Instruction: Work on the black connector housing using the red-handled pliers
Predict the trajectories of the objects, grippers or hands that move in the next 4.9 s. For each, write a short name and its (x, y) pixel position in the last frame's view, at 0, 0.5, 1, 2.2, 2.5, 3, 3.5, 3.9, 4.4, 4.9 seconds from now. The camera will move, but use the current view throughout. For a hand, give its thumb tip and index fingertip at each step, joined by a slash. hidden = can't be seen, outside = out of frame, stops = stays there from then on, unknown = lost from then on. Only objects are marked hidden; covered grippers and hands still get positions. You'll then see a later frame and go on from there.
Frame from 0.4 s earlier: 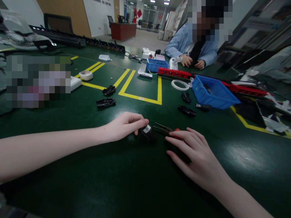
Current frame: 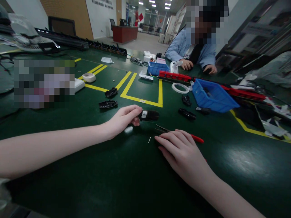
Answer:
black connector housing: (147, 116) (148, 119) (149, 120) (147, 127) (150, 141) (148, 144) stops
left hand: (143, 108)/(143, 115) (149, 117)/(149, 118) (150, 120)/(151, 121) (151, 130)/(152, 129) (148, 145)/(151, 146) (150, 153)/(154, 144) (150, 151)/(153, 146) (148, 154)/(158, 140) stops
right hand: (162, 144)/(154, 139) (158, 138)/(149, 140) (155, 141)/(155, 146) unknown

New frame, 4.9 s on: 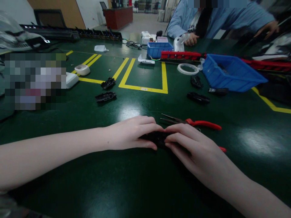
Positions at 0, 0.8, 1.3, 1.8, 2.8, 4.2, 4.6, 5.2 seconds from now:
black connector housing: (156, 138) (157, 137) (158, 139) (151, 129) stops
red-handled needle-nose pliers: (189, 124) (189, 124) (189, 124) (189, 124) (198, 114) (186, 128) (184, 129) (183, 130)
left hand: (158, 148)/(166, 133) (159, 151)/(163, 132) (157, 147)/(156, 135) (150, 134)/(153, 123) (154, 135)/(161, 118) (150, 134)/(154, 134) (150, 135)/(151, 134) (151, 136)/(153, 133)
right hand: (171, 140)/(165, 144) (169, 141)/(165, 146) (181, 137)/(174, 127) (194, 138)/(191, 118) (199, 114)/(185, 116) (178, 131)/(184, 119) (176, 132)/(182, 122) (173, 136)/(180, 125)

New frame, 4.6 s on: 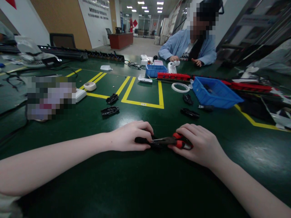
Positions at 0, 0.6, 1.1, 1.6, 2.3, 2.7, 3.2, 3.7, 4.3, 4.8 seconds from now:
right hand: (171, 143)/(176, 135) (168, 147)/(174, 138) (167, 146)/(174, 138) (168, 144)/(175, 139) (172, 142)/(178, 138) (176, 138)/(177, 137) (180, 134)/(177, 134) (181, 133)/(178, 134) (185, 132)/(180, 130) (181, 133)/(179, 132)

